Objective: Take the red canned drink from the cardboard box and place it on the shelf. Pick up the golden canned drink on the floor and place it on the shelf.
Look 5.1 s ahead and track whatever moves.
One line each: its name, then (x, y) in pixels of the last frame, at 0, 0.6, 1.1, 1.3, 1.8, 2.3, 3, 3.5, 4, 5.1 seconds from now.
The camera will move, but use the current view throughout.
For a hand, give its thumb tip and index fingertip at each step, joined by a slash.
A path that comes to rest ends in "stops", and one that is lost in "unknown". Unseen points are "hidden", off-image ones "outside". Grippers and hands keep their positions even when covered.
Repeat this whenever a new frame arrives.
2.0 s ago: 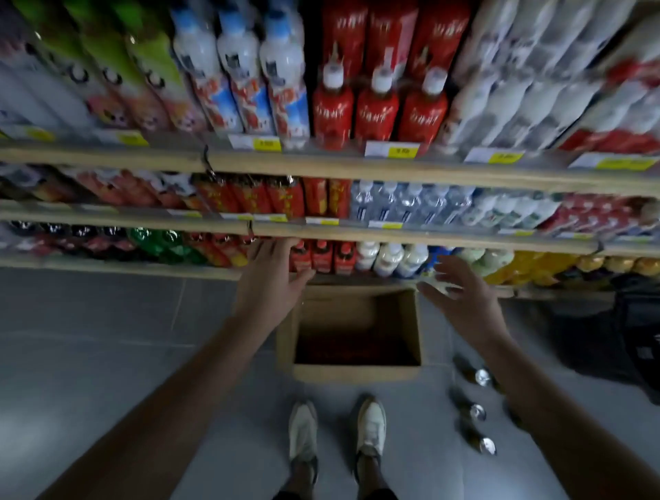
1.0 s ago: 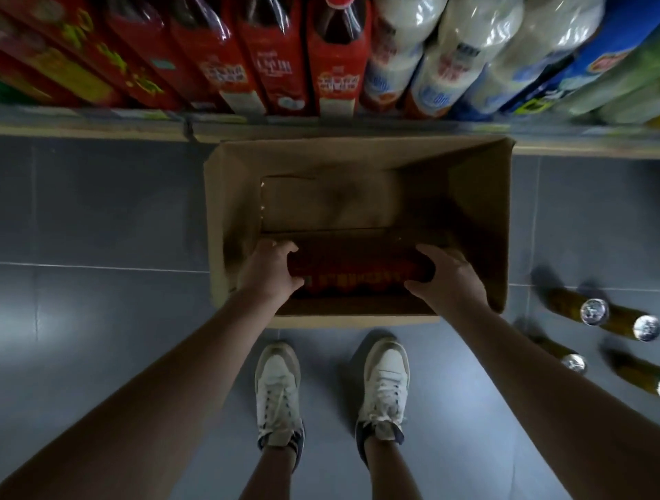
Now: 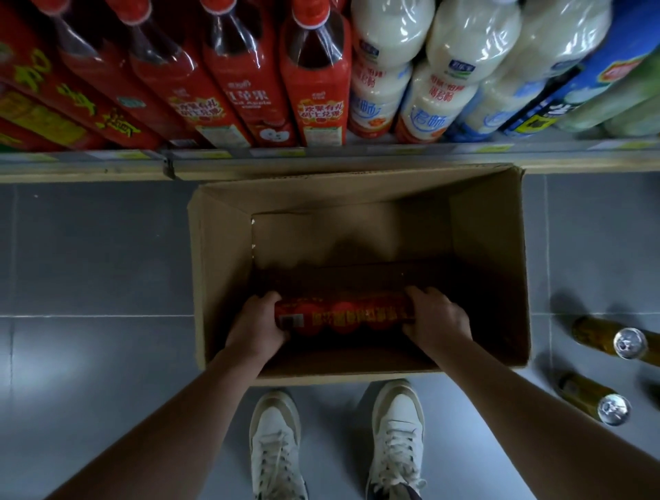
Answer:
red shrink-wrapped pack of cans: (344, 313) (363, 283) hidden hidden hidden hidden hidden hidden hidden hidden
left hand: (288, 331)/(285, 303) (194, 317)/(171, 223) unknown
right hand: (403, 319)/(406, 284) (518, 338)/(540, 231) unknown

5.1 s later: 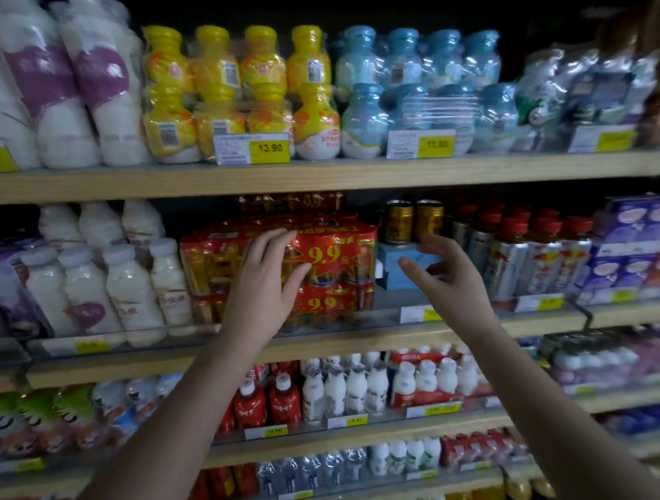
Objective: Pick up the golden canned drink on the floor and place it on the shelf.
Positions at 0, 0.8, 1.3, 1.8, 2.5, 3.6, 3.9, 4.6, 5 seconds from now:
left hand: (307, 264)/(292, 232) outside/(613, 452) outside outside outside outside outside outside outside
right hand: (405, 259)/(419, 235) outside outside outside outside outside outside unknown

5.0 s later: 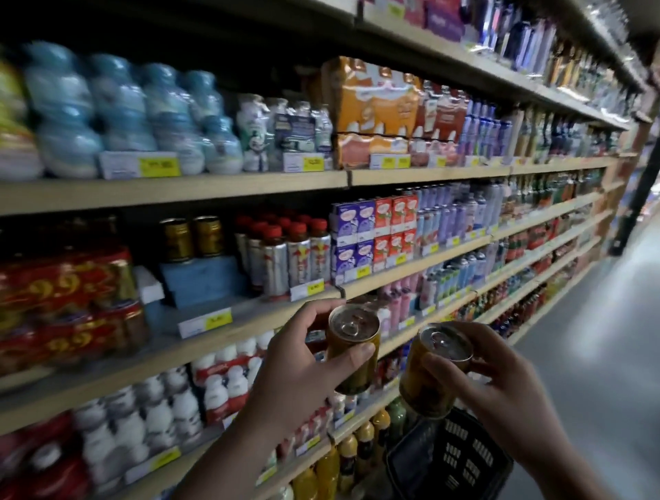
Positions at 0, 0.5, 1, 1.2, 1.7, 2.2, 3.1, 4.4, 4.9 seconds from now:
golden drink can: (353, 347) (196, 313) (183, 274) (184, 283) (181, 291) (175, 291) (161, 290) stops
golden drink can: (435, 368) (271, 301) (247, 272) (258, 267) (269, 266) (236, 267) (201, 292) hidden hidden
left hand: (370, 346)/(350, 306) (210, 308)/(188, 282) (194, 264)/(168, 247) (191, 274)/(169, 264) (183, 297)/(167, 278) (177, 299)/(169, 259) (162, 277)/(143, 252) (489, 382)/(479, 355) outside
right hand: (430, 367)/(437, 331) (272, 297)/(280, 280) (245, 270)/(249, 251) (256, 265)/(258, 248) (266, 266)/(268, 249) (229, 264)/(235, 248) (186, 291)/(203, 272) (556, 429)/(574, 411) outside

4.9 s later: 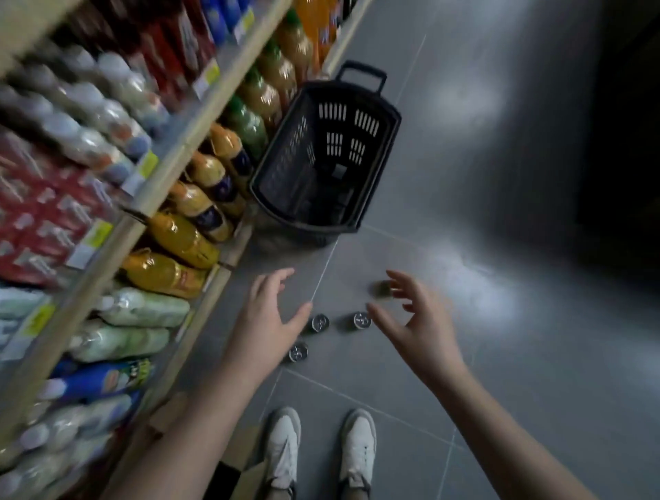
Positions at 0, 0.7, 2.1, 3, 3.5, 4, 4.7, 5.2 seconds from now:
left hand: (307, 307)/(292, 273) (326, 342)/(325, 315) unknown
right hand: (367, 310)/(384, 276) (358, 331)/(368, 310) unknown

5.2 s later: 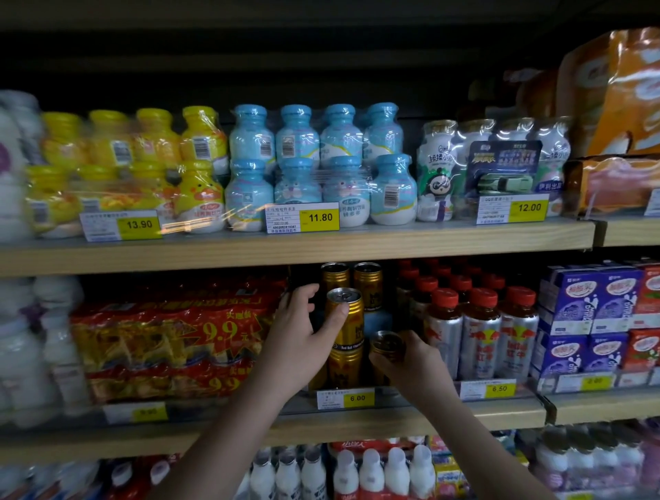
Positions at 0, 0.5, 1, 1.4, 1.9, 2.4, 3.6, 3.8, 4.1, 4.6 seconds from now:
left hand: (344, 306)/(318, 278) (362, 314)/(336, 277) outside/(609, 463) outside outside outside outside outside outside outside
right hand: (373, 353)/(391, 339) (378, 361)/(403, 332) outside outside outside outside outside outside outside outside

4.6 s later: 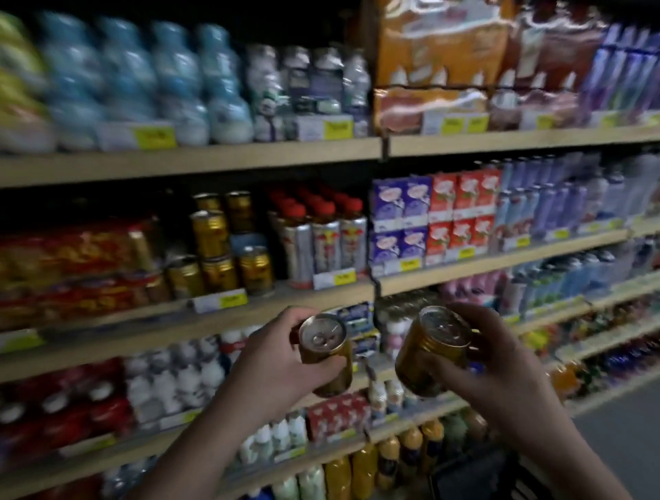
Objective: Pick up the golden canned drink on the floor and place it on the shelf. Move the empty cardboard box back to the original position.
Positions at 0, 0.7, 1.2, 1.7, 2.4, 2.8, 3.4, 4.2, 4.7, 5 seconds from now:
golden drink can: (326, 354) (153, 268) (169, 227) (184, 231) (182, 241) (179, 238) (177, 238) (172, 242) (172, 242) hidden
golden drink can: (433, 349) (254, 262) (255, 237) (276, 237) (267, 238) (250, 229) (251, 232) (243, 234) (243, 234) hidden
left hand: (347, 360)/(328, 317) (161, 263)/(146, 234) (175, 217)/(145, 192) (185, 224)/(163, 215) (183, 223)/(163, 217) (178, 226)/(161, 207) (173, 233)/(163, 213) (151, 249)/(146, 225) (47, 413)/(43, 386) outside
right hand: (426, 369)/(440, 315) (240, 264)/(260, 231) (241, 239)/(258, 208) (264, 242)/(280, 210) (255, 239)/(271, 211) (237, 226)/(257, 200) (235, 230)/(260, 199) (216, 255)/(233, 232) (154, 389)/(163, 363) outside

